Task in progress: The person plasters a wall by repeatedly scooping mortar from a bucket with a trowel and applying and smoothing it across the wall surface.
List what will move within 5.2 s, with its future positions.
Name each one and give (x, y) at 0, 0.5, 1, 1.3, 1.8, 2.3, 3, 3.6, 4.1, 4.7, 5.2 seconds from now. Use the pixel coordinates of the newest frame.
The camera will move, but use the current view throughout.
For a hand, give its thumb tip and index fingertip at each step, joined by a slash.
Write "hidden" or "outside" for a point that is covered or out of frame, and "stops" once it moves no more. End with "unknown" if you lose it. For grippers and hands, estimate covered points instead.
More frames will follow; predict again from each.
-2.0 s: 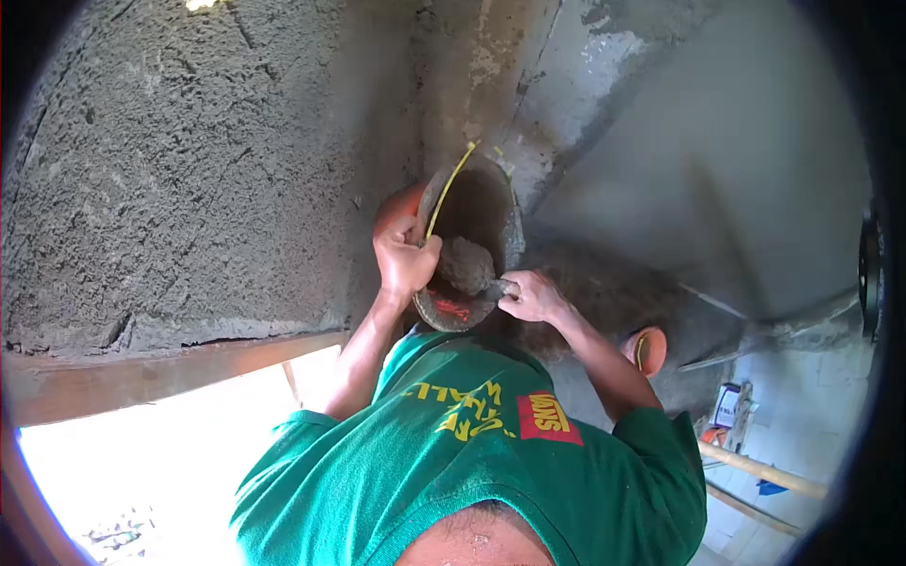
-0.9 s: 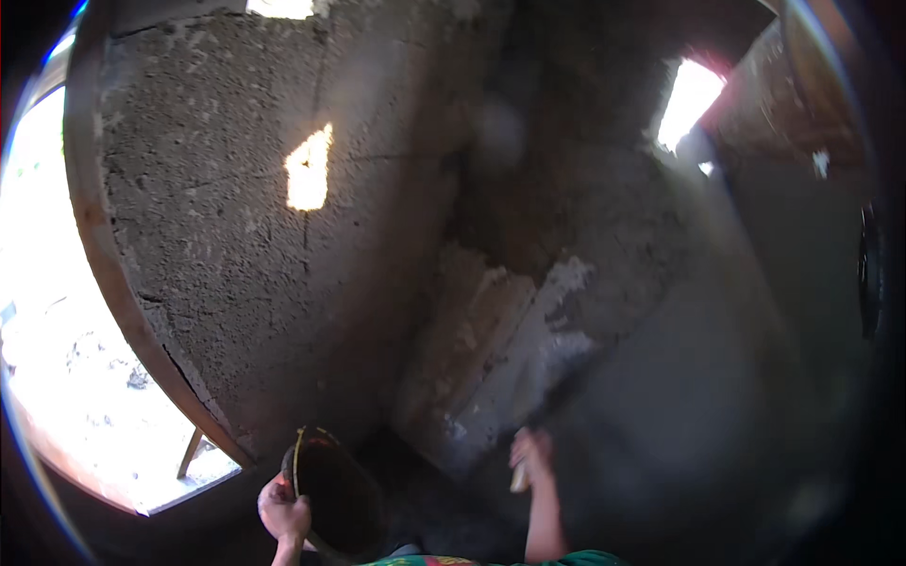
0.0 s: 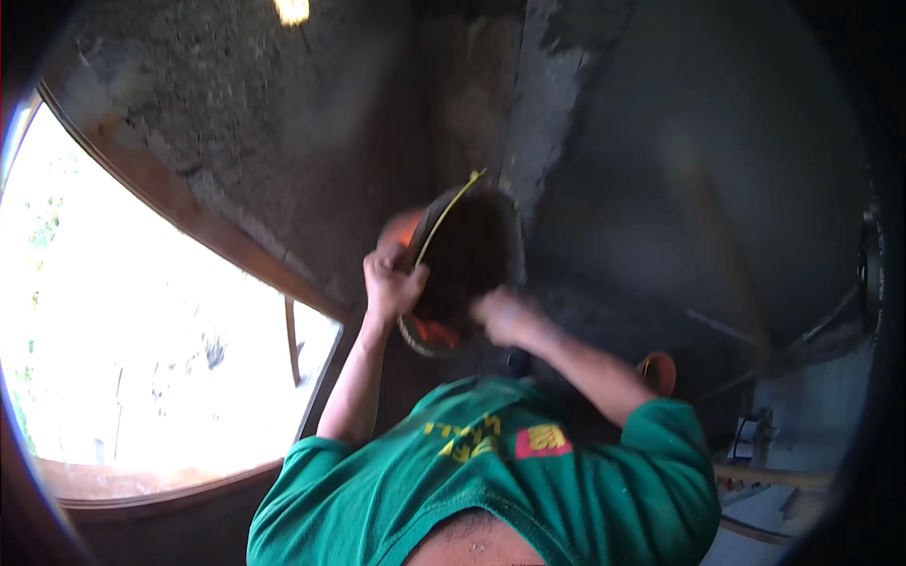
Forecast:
steel trowel with wooden handle: (467, 308) (465, 322) (464, 337) (469, 329) (477, 314) (487, 299) outside (617, 357) (528, 349) hidden hidden
orange bucket with yellow handle: (453, 262) (434, 270) (429, 278) (430, 270) (460, 293) (447, 285) (470, 287) (464, 334) (454, 334) (474, 347) (451, 358)
left hand: (422, 265)/(406, 266) (408, 287)/(393, 290) (409, 283)/(397, 286) (409, 281)/(399, 287) (454, 303)/(446, 298) (421, 300)/(412, 299) (447, 318)/(444, 328) (431, 334)/(423, 326) (423, 354)/(414, 355) (434, 372)/(422, 371) (432, 380)/(420, 381)
right hand: (490, 317)/(482, 312) (463, 316)/(453, 307) (454, 334)/(459, 337) (468, 318)/(468, 312) (480, 338)/(478, 333) (518, 313)/(518, 295) outside (614, 358)/(615, 364) (538, 386)/(533, 366) (511, 361)/(488, 348) (487, 367)/(472, 354)

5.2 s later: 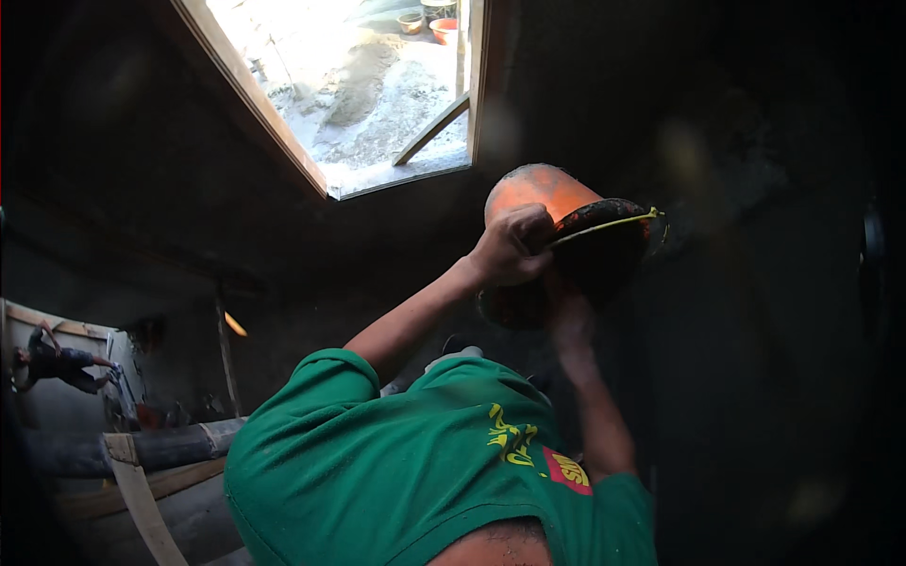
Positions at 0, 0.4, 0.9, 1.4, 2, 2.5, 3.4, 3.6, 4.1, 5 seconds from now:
steel trowel with wooden handle: hidden hidden hidden hidden hidden hidden (631, 257) (740, 209) (719, 253) (565, 278)
orange bucket with yellow handle: (566, 243) (531, 226) (541, 238) (564, 235) (581, 238) (556, 253) (479, 259) (448, 262) (433, 274) (395, 92)
left hand: (533, 245)/(525, 235) (500, 226)/(491, 216) (506, 234)/(499, 223) (517, 227)/(512, 221) (547, 233)/(545, 235) (525, 258)/(522, 249) (442, 265)/(433, 270) (421, 276)/(412, 283) (402, 280)/(391, 286) (371, 82)/(362, 86)
right hand: (553, 304)/(553, 283) (540, 296)/(531, 276) (557, 298)/(551, 280) (551, 301)/(548, 285) (564, 287)/(573, 280) (515, 320)/(516, 305) (662, 282)/(669, 270) (760, 222)/(760, 225) (717, 255)/(723, 252) (558, 284)/(563, 286)

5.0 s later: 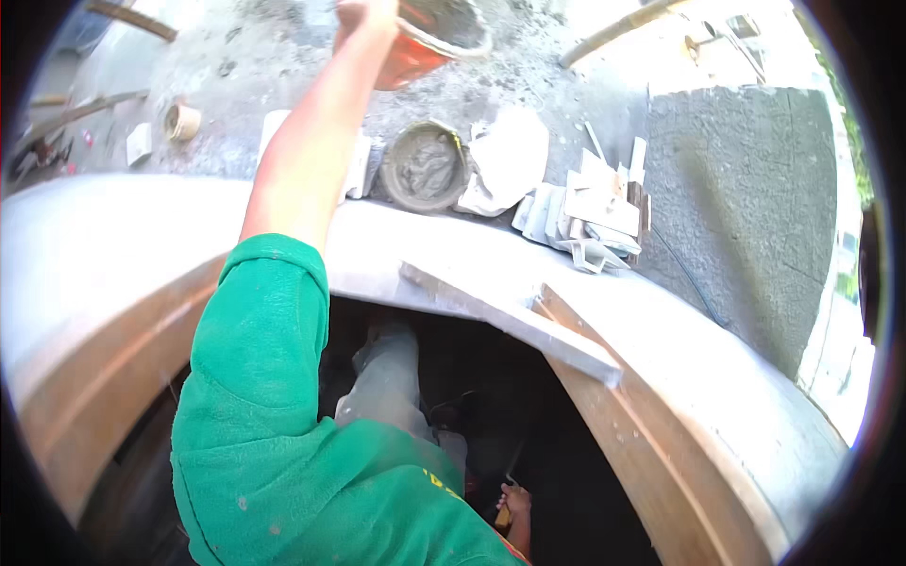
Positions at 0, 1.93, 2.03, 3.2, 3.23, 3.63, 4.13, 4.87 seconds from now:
steel trowel with wooden handle: (511, 481) (431, 421) (411, 434) (462, 345) (463, 350) (453, 307) (491, 373) (646, 494)
gray mortar-coated bucket: (425, 167) (415, 392) (426, 369) (463, 307) stops
left hand: outside (497, 528)/outside (504, 390)/(473, 419) (386, 244)/(385, 235) (371, 245)/(370, 236) (325, 268)/(323, 259) (351, 279)/(351, 272) (423, 318)/(422, 310)
right hand: (501, 486)/(504, 488) (423, 431)/(426, 432) (411, 428)/(418, 430) (459, 357)/(458, 360) (457, 357)/(456, 360) (443, 314)/(444, 315) (477, 390)/(479, 391) (646, 510)/(646, 504)

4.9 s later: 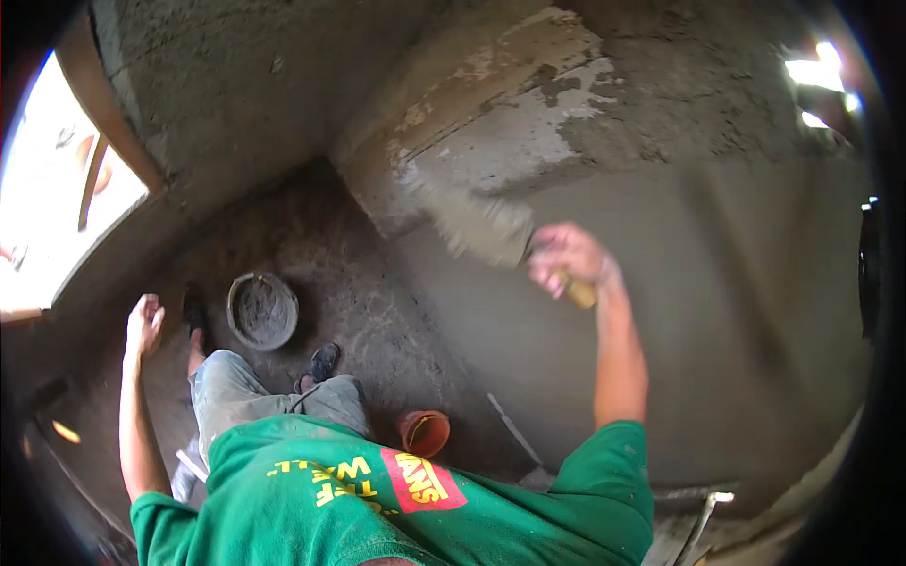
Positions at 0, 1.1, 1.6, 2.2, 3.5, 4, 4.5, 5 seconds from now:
steel trowel with wooden handle: (507, 239) (262, 334) (287, 314) (510, 211) (264, 323) (295, 303) (627, 158) (361, 297)
left hand: (159, 315)/(154, 309) (174, 467)/(172, 465) (176, 438)/(172, 431) (188, 427)/(183, 422) (170, 459)/(169, 457) (172, 403)/(168, 395) (176, 400)/(172, 396) (177, 416)/(175, 412)
right hand: (535, 252)/(530, 249) (265, 345)/(269, 343) (296, 341)/(304, 330) (553, 235)/(546, 227) (266, 335)/(273, 329) (311, 335)/(322, 324) (624, 137)/(618, 136) (379, 320)/(386, 313)

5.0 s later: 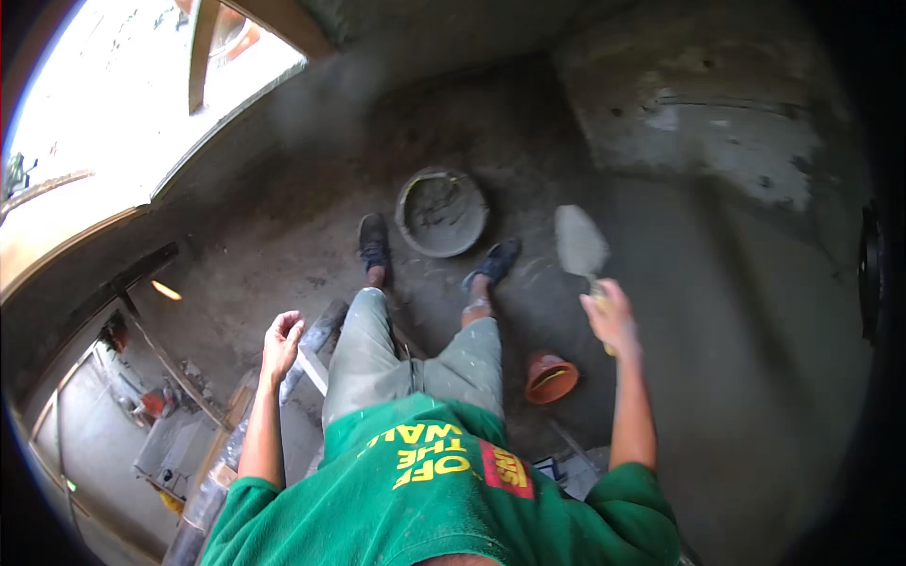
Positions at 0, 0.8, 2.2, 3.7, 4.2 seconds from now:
steel trowel with wooden handle: (586, 259) (447, 220) (727, 317) (517, 237) hidden
left hand: (303, 325)/(301, 317) (292, 339)/(293, 335) (313, 361)/(310, 356) (320, 340)/(316, 333) (354, 350)/(350, 346)
right hand: (596, 298)/(606, 291) (445, 233)/(453, 226) (726, 310)/(729, 306) (541, 279)/(554, 266) unknown

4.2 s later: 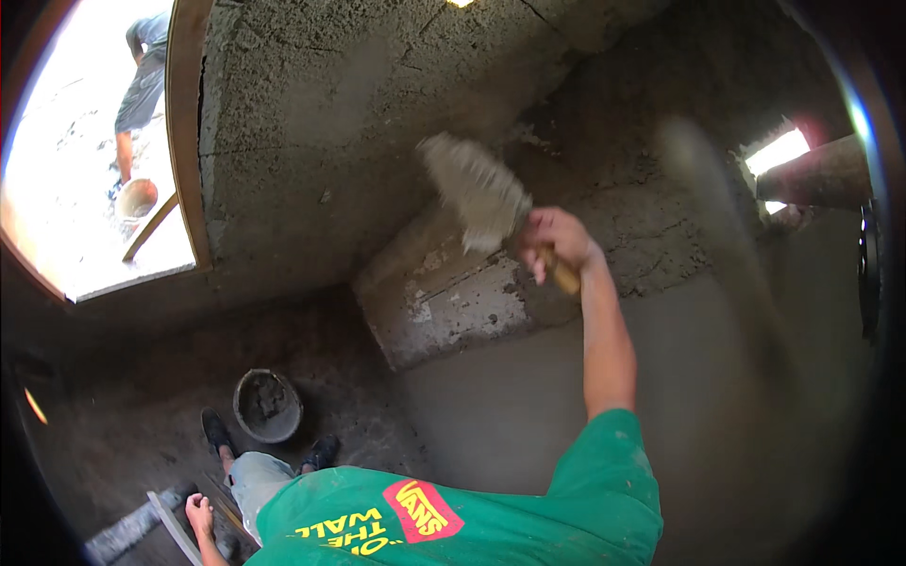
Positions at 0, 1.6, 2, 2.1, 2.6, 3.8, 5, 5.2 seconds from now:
steel trowel with wooden handle: (495, 209) (518, 172) (597, 218) (615, 206) (545, 148) (692, 282) (306, 422) (287, 398)
right hand: (525, 236)/(521, 241) (517, 169)/(518, 178) (600, 225)/(603, 234) (625, 237)/(634, 239) (561, 169)/(558, 176) (721, 343)/(726, 333) (297, 440)/(299, 444) (285, 415)/(287, 420)

